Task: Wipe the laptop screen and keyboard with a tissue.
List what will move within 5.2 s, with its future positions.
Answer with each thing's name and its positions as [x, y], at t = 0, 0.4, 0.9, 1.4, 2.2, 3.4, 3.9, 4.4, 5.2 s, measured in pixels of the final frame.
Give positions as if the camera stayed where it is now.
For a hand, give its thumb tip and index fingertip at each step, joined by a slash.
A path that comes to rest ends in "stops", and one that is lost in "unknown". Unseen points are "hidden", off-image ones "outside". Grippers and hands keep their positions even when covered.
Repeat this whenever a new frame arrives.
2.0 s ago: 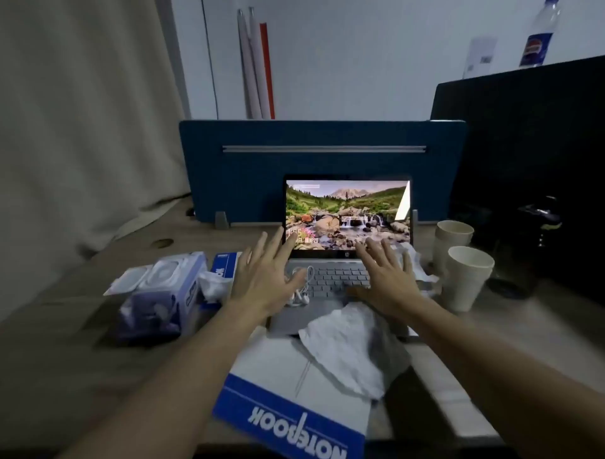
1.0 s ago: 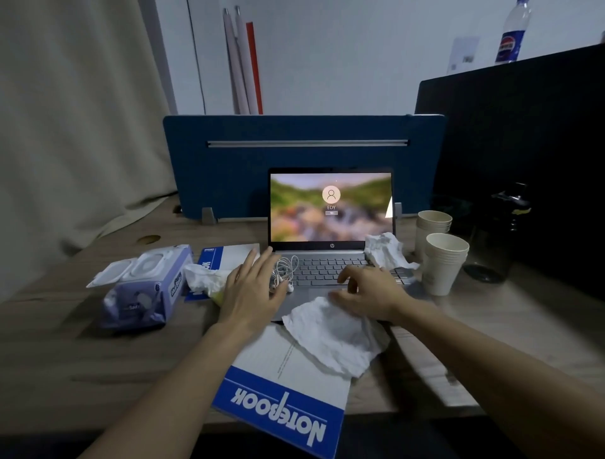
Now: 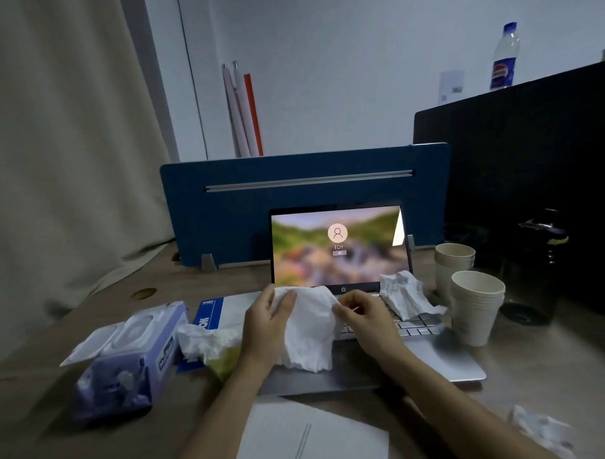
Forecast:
large white tissue: [307, 326] [289, 317] [286, 315] [291, 306] [272, 301] [137, 302] [233, 327] [287, 341] [321, 350]
crumpled white tissue: [407, 295] [391, 283] [379, 300] [314, 303] hidden hidden hidden hidden hidden
crumpled white tissue: [205, 342] [205, 342] [205, 342] [205, 342] [205, 342] [215, 326] [263, 313] hidden hidden
left hand: [293, 293]/[294, 300] [257, 297]/[271, 289] [268, 301]/[271, 284] [314, 319]/[289, 276] [245, 301]/[260, 280] [110, 311]/[121, 290] [235, 309]/[243, 304] [285, 338]/[282, 298] [320, 343]/[324, 324]
right hand: [336, 308]/[336, 313] [383, 299]/[383, 292] [391, 306]/[392, 296] [324, 289]/[321, 276] [314, 300]/[307, 291] [250, 304]/[247, 315] [275, 307]/[282, 304] [307, 320]/[320, 315] [496, 394]/[475, 357]

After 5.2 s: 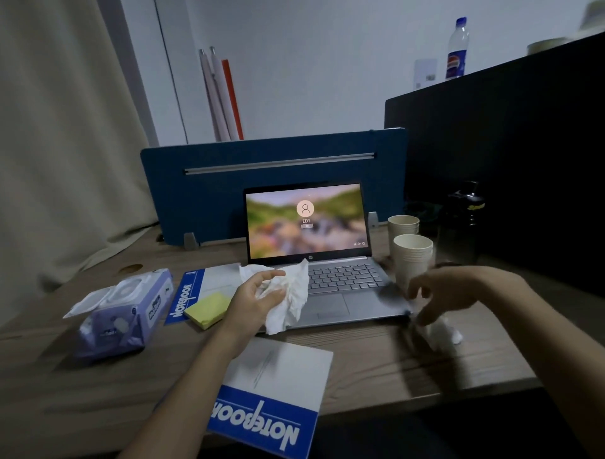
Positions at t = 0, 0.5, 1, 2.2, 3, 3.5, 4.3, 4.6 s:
large white tissue: [284, 295] [293, 298] [317, 315] [425, 348] outside outside outside outside
small crumpled white tissue: [438, 333] [428, 330] [331, 303] hidden hidden hidden hidden hidden
left hand: [282, 289]/[286, 275] [290, 296]/[294, 278] [324, 295]/[323, 288] [414, 340]/[412, 318] outside/[579, 458] outside outside outside
right hand: [417, 321]/[407, 298] [417, 330]/[410, 318] [334, 310]/[328, 298] [436, 339]/[433, 330] outside/[580, 450] outside outside outside

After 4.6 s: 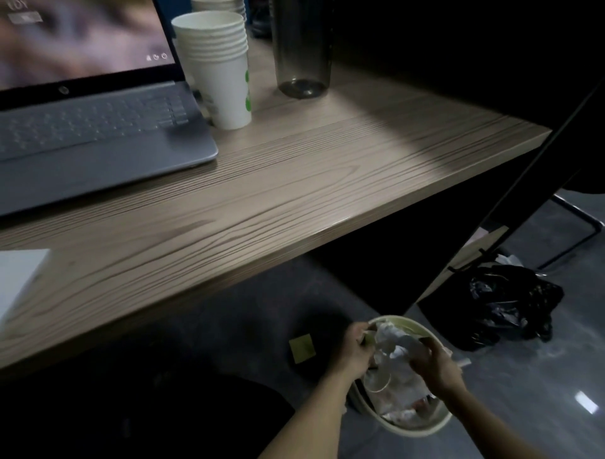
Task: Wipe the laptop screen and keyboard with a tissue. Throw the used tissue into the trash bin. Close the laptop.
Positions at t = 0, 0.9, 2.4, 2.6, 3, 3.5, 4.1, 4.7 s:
large white tissue: [395, 348] [415, 437] hidden hidden hidden hidden hidden hidden
left hand: [372, 342]/[372, 328] [341, 308]/[346, 291] outside outside outside outside outside outside
right hand: [410, 360]/[416, 341] [390, 285]/[389, 290] [37, 83]/[31, 92] [40, 94]/[30, 100] [56, 104]/[43, 109] [61, 79]/[51, 82] outside outside

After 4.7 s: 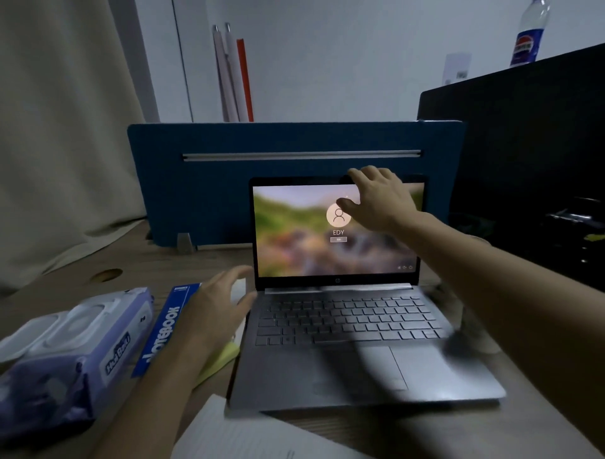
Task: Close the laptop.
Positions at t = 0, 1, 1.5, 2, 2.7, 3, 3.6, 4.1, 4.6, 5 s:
silver HP laptop: [337, 289] [347, 324] [358, 342] [356, 332] [333, 295] [325, 278] [323, 275] [323, 273] [323, 274] [323, 269]
left hand: [255, 288]/[251, 264] [255, 297]/[257, 277] [298, 369]/[294, 328] [314, 406]/[308, 337] [299, 337]/[300, 300] [290, 310]/[293, 279] [290, 304]/[293, 278] [288, 304]/[289, 281] [289, 304]/[292, 284] [285, 298]/[292, 277]
right hand: [339, 200]/[351, 176] [382, 319]/[387, 267] [391, 389]/[375, 332] [384, 398]/[361, 352] [356, 328]/[335, 308] [343, 304]/[325, 287] [354, 306]/[340, 287] [350, 306]/[339, 287] [350, 305]/[339, 287] [340, 295]/[329, 280]

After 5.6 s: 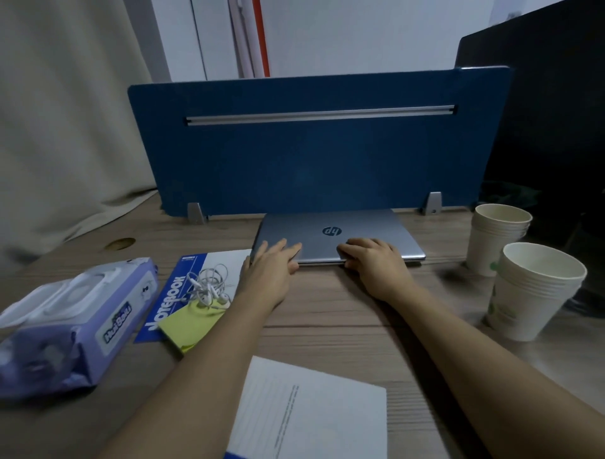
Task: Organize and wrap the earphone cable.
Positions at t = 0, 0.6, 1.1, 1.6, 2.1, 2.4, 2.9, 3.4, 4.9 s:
white wired earphones: [210, 287] [210, 287] [227, 286] [295, 285] [291, 287] [294, 282] [298, 305] [299, 302] [296, 289]
left hand: [291, 259]/[298, 240] [228, 281]/[227, 259] [219, 267]/[228, 265] [280, 263]/[284, 255] [264, 263]/[263, 250] [265, 266]/[263, 250] [281, 286]/[290, 279] [288, 292]/[293, 288] [299, 279]/[303, 269]
right hand: [347, 259]/[339, 248] [347, 297]/[342, 282] [337, 293]/[332, 284] [320, 268]/[319, 247] [324, 272]/[323, 274] [331, 266]/[324, 265] [342, 281]/[320, 271] [335, 287]/[325, 286] [318, 266]/[318, 269]

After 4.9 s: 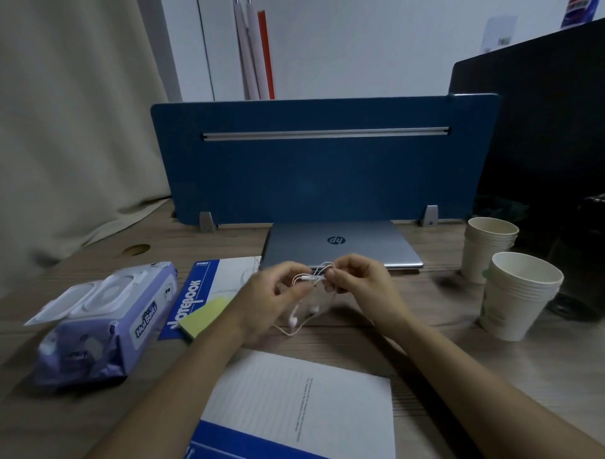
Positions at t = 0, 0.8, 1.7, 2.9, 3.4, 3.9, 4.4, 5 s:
white wired earphones: [308, 292] [302, 294] [286, 271] [299, 288] [305, 296] [316, 296] [277, 290] [309, 303]
left hand: [310, 283]/[313, 274] [272, 253]/[282, 263] [244, 246]/[236, 236] [289, 264]/[285, 237] [288, 282]/[280, 287] [286, 263]/[292, 281] [247, 251]/[248, 225] [276, 278]/[292, 293]
right hand: [327, 272]/[326, 275] [317, 285]/[315, 272] [329, 273]/[324, 284] [304, 292]/[301, 288] [325, 273]/[321, 281] [339, 254]/[341, 266] [296, 308]/[289, 308] [313, 278]/[320, 278]

